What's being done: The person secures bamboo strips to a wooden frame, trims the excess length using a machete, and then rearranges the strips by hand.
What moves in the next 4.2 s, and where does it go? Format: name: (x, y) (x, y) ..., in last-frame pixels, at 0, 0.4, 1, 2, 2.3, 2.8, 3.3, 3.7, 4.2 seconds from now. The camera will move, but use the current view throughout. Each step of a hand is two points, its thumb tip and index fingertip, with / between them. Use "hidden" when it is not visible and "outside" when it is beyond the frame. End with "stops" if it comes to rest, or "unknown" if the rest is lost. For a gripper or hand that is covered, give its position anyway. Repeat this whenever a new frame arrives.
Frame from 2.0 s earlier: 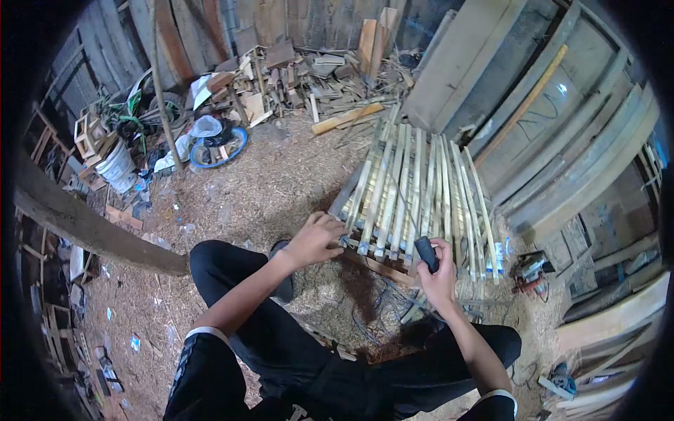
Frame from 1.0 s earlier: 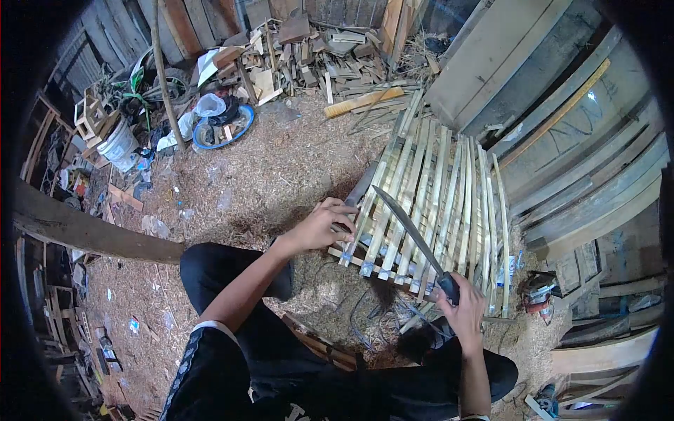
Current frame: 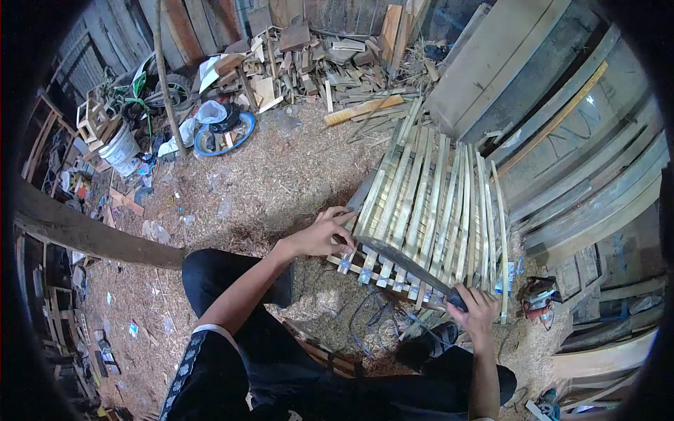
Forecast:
black-handled machete: (415, 270) (392, 285) (389, 277) (389, 275) (390, 274) (393, 275) (393, 275) (394, 275) (385, 274)
right hand: (447, 304)/(458, 287) (432, 310)/(436, 291) (418, 301)/(424, 275) (418, 295)/(424, 275) (418, 296)/(423, 275) (422, 298)/(428, 279) (424, 298)/(427, 278) (423, 297)/(429, 279) (414, 297)/(421, 277)

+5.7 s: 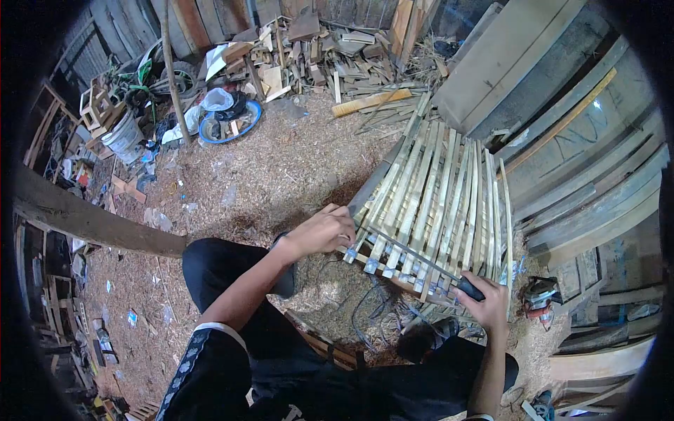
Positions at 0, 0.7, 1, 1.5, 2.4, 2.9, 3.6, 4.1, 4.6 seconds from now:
black-handled machete: (427, 262) (408, 273) (400, 273) (401, 267) stops
left hand: (346, 249)/(349, 242) (350, 238)/(355, 238) stops
right hand: (456, 291)/(466, 274) (440, 296)/(448, 278) (434, 293)/(440, 275) stops

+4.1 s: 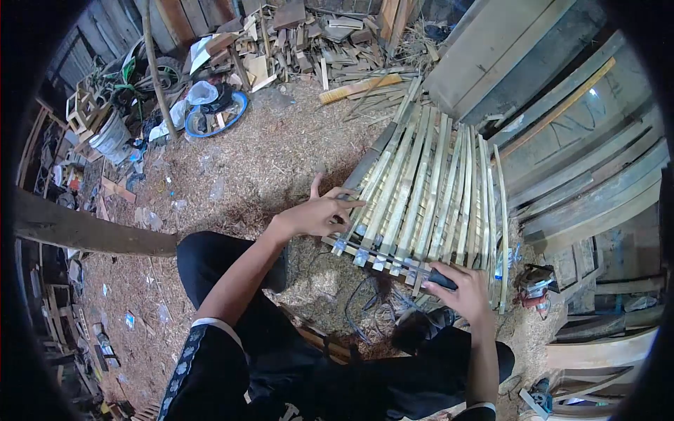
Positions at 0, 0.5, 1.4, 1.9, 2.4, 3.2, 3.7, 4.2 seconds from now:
black-handled machete: (397, 262) (394, 261) (392, 260) (393, 258) (395, 257) (381, 250) (392, 248) (395, 251)
right hand: (427, 286)/(434, 266) (424, 284)/(431, 265) (422, 284)/(428, 265) (423, 284)/(430, 264) (424, 281)/(431, 260) (410, 277)/(416, 256) (420, 273)/(426, 251) (425, 275)/(433, 256)

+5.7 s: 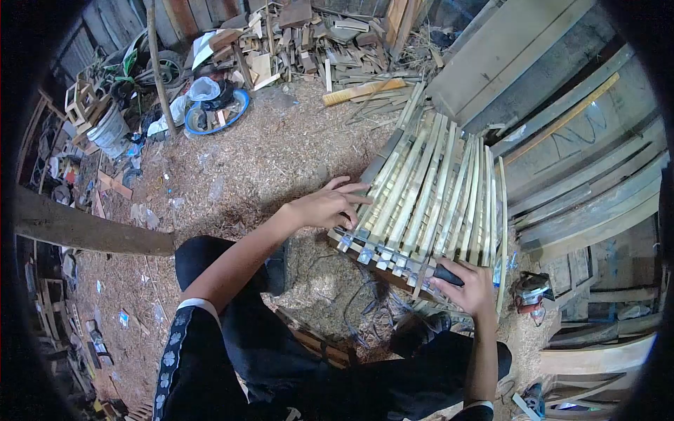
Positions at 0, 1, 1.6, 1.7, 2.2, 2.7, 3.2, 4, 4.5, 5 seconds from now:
black-handled machete: (403, 256) (402, 251) (399, 250) (406, 251) (399, 254) (397, 254) (403, 252) (427, 261) (416, 266) (404, 254)
right hand: (432, 282)/(441, 261) (431, 274)/(439, 255) (425, 273)/(434, 254) (430, 274)/(436, 254) (425, 277)/(432, 255) (423, 279)/(430, 257) (430, 275)/(437, 255) (454, 287)/(463, 269) (442, 288)/(451, 269) (431, 279)/(437, 258)

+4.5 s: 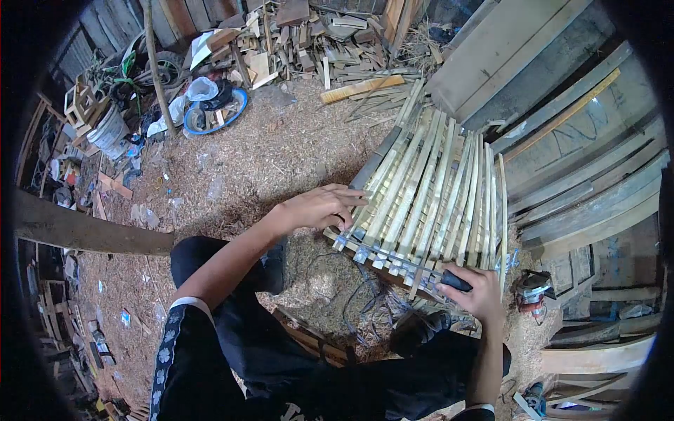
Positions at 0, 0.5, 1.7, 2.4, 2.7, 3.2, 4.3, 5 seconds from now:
black-handled machete: (412, 265) (400, 253) (391, 250) (431, 244) (434, 239) (419, 240) (419, 239) (424, 232)
left hand: (341, 229)/(340, 225) (342, 228)/(342, 226) (347, 222)/(347, 220) (334, 241)/(340, 236) (335, 250)/(343, 237) (336, 243)/(336, 238) (341, 247)/(339, 238) (352, 203)/(353, 195)
right hand: (439, 288)/(448, 268) (427, 279)/(434, 257) (419, 274)/(427, 255) (457, 276)/(469, 260) (450, 277)/(464, 262) (434, 276)/(447, 262) (430, 272)/(444, 259) (434, 266)/(448, 255)

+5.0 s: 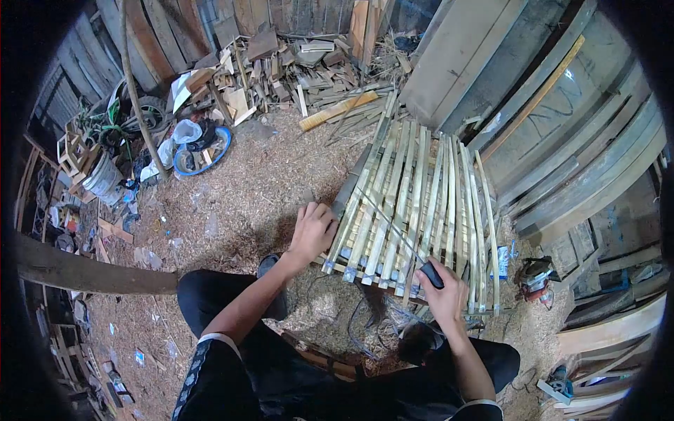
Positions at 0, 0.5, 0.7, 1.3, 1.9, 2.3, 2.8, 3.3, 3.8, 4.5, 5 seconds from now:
black-handled machete: (405, 241) (392, 228) (391, 227) (386, 230) (398, 231) (461, 242) (459, 271) (503, 297) (489, 317) (472, 333) (472, 333)
brownish bamboo strip: (421, 210) (421, 210) (421, 210) (421, 210) (421, 210) (421, 210) (433, 221) (458, 252) (448, 257) (445, 251) (454, 231)
left hand: (334, 224)/(335, 217) (336, 220)/(339, 218) (337, 219)/(337, 215) (314, 239)/(314, 222) (365, 278)/(371, 249) (404, 301)/(413, 268) (404, 296)/(417, 285) (455, 337)/(469, 327) (445, 364)/(460, 351) (430, 332)/(449, 323) (395, 298)/(416, 280)
right hand: (420, 272)/(433, 259) (408, 264)/(417, 247) (406, 265)/(417, 246) (402, 275)/(409, 248) (399, 279)/(410, 250) (448, 288)/(471, 267) (444, 316)/(464, 302) (480, 333)/(499, 327) (470, 340)/(484, 336) (487, 312)/(499, 305) (446, 300)/(448, 299)

